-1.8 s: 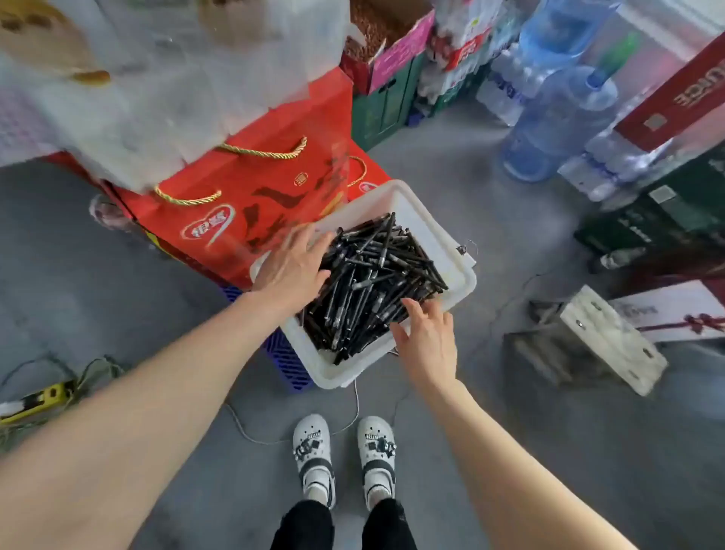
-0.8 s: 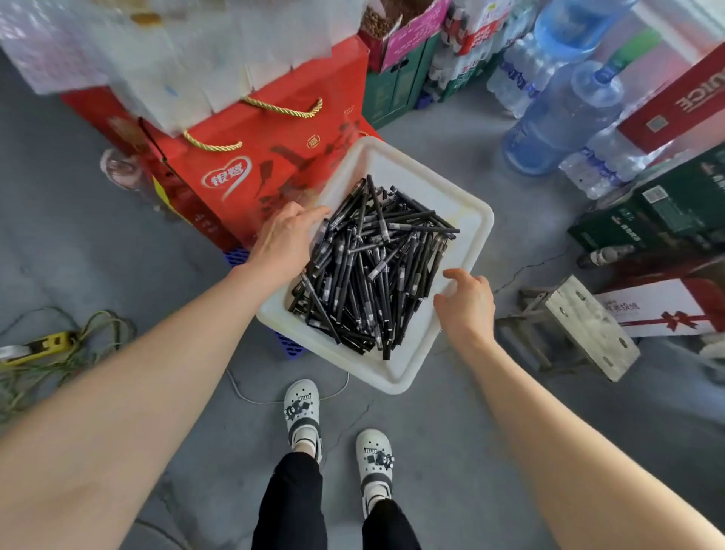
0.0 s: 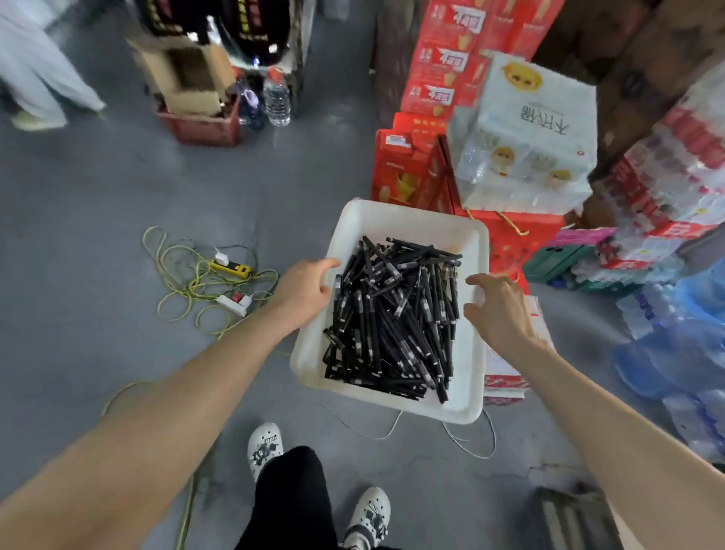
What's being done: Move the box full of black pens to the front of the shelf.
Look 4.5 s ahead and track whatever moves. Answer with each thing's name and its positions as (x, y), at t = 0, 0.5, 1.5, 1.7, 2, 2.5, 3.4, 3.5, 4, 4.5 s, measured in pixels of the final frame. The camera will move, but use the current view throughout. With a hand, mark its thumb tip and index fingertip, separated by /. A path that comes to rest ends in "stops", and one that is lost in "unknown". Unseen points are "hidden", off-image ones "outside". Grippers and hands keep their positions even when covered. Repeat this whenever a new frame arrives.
white plastic box of black pens: (393, 311) (130, 213) outside outside outside outside outside outside outside outside
left hand: (321, 284)/(338, 259) (24, 206)/(43, 175) outside outside outside outside outside outside outside outside
right hand: (473, 310)/(469, 281) (205, 192)/(202, 170) outside outside outside outside outside outside outside outside

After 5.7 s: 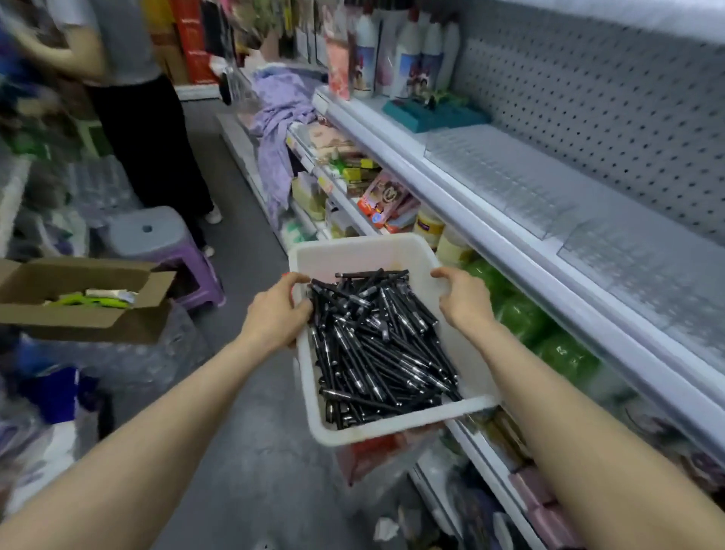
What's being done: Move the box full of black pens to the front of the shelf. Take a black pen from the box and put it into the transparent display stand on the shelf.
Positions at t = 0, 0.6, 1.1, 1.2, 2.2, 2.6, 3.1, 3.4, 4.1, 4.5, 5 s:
black pen: hidden hidden hidden (380, 267) (424, 168) (469, 101) (470, 93) (457, 118) stops
left hand: (305, 302)/(311, 283) (347, 235)/(357, 213) (361, 233)/(383, 203) (360, 234)/(384, 204) (417, 162)/(426, 162) (430, 139)/(442, 110) (437, 149)/(451, 140) (437, 150)/(451, 140) (409, 183)/(420, 177) (393, 242)/(417, 230) (391, 241)/(416, 230)
right hand: (453, 298)/(433, 271) (434, 266)/(412, 243) (376, 265)/(384, 266) (375, 271)/(385, 270) (426, 172)/(431, 173) (468, 104)/(471, 107) (468, 99)/(469, 103) (456, 125)/(460, 126) (435, 179)/(436, 172) (397, 274)/(399, 270) (382, 277)/(388, 281)

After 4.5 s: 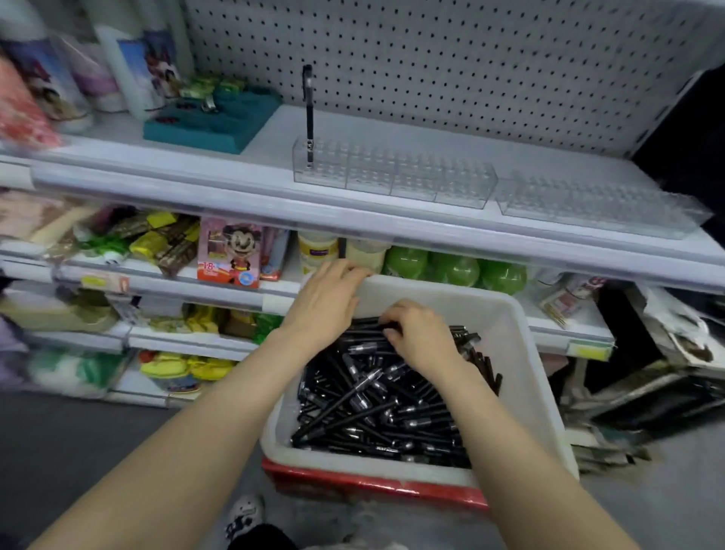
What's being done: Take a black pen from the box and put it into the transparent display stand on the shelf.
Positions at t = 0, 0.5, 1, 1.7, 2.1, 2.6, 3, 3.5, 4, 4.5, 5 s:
black pen: hidden (376, 327) (399, 240) (341, 77) (325, 117) stops
black pen: hidden hidden hidden hidden hidden hidden hidden (383, 334) (403, 221) (366, 79) (336, 121)
left hand: (352, 300)/(367, 269) (348, 301)/(367, 270) (378, 265)/(372, 274) (319, 154)/(289, 118) (319, 156)/(303, 131) (312, 162)/(303, 136) (348, 289)/(352, 269) (339, 295)/(352, 264) (317, 213)/(328, 193) (305, 167)/(317, 142) (306, 172)/(318, 145)
right hand: (387, 329)/(379, 322) (379, 345)/(386, 344) (392, 245)/(410, 226) (344, 61)/(344, 60) (325, 111)/(325, 116) (347, 127)/(349, 112) (388, 270)/(381, 270) (372, 338)/(374, 333) (400, 218)/(404, 223) (368, 74)/(369, 76) (336, 120)/(339, 124)

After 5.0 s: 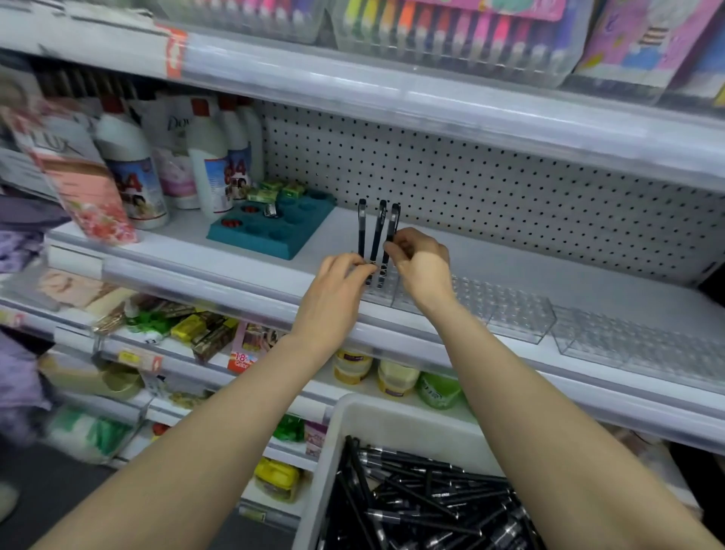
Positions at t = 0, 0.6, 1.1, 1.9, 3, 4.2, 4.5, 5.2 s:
black pen: hidden hidden hidden (464, 350) (399, 245) stops
black pen: hidden hidden hidden hidden hidden (420, 486) (422, 493) (484, 298)
left hand: (354, 290)/(369, 265) (382, 365)/(396, 343) (378, 422)/(398, 396) (376, 320)/(392, 293) (350, 305)/(379, 269) (378, 429)/(401, 394) (379, 426)/(402, 391) (385, 327)/(404, 303)
right hand: (389, 244)/(390, 245) (428, 316)/(423, 307) (410, 471)/(403, 459) (463, 352)/(462, 354) (401, 247)/(403, 244) (398, 492)/(401, 473) (418, 505)/(421, 488) (485, 300)/(475, 298)

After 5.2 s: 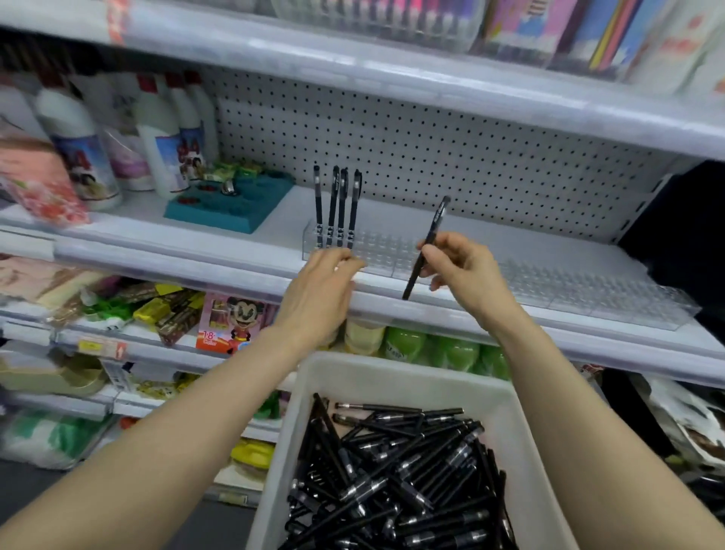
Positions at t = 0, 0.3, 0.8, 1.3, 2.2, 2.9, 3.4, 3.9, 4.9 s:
black pen: (426, 248) (405, 185) (367, 215) stops
black pen: hidden hidden hidden hidden (387, 430) (419, 259) (385, 192) (380, 209) (378, 215)
left hand: (343, 285)/(359, 261) (340, 263)/(342, 236) (336, 264)/(343, 237) (334, 277)/(342, 244) (344, 375)/(359, 347) (363, 298)/(367, 288) (342, 262)/(344, 235) (342, 261)/(345, 234) (360, 330)/(367, 314)
right hand: (427, 250)/(419, 250) (407, 187)/(404, 183) (367, 215)/(369, 216) (382, 228)/(386, 217) (372, 434)/(371, 424) (418, 259)/(420, 262) (384, 192)/(386, 195) (380, 211)/(382, 214) (402, 306)/(399, 300)

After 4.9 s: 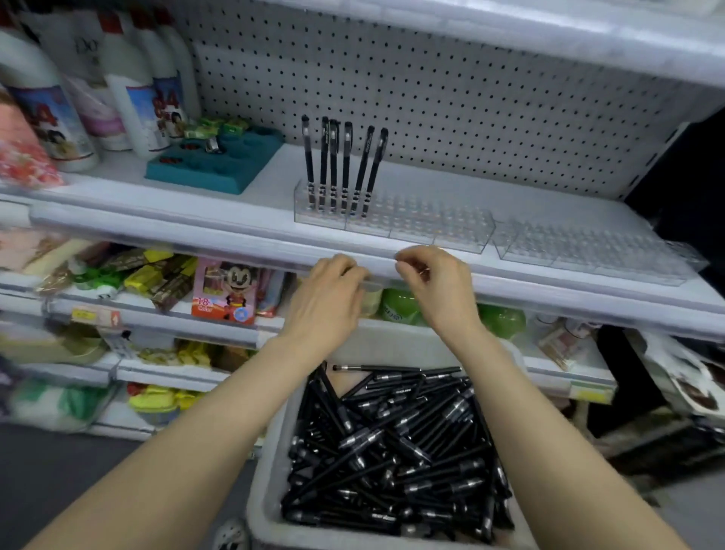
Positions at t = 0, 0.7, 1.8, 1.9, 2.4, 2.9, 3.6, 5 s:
black pen: hidden (393, 376) (422, 172) (420, 153) (384, 166) (384, 173) stops
left hand: (356, 291)/(363, 275) (341, 354)/(359, 318) (354, 217)/(359, 188) (354, 216)/(357, 189) (343, 224)/(355, 194) (344, 227)/(354, 195) (361, 343)/(361, 315) (362, 218)/(367, 191)
right hand: (400, 265)/(396, 259) (386, 388)/(389, 372) (424, 160)/(430, 152) (422, 141)/(430, 135) (384, 156)/(383, 155) (388, 174)/(391, 166) (395, 370)/(382, 364) (437, 144)/(440, 144)

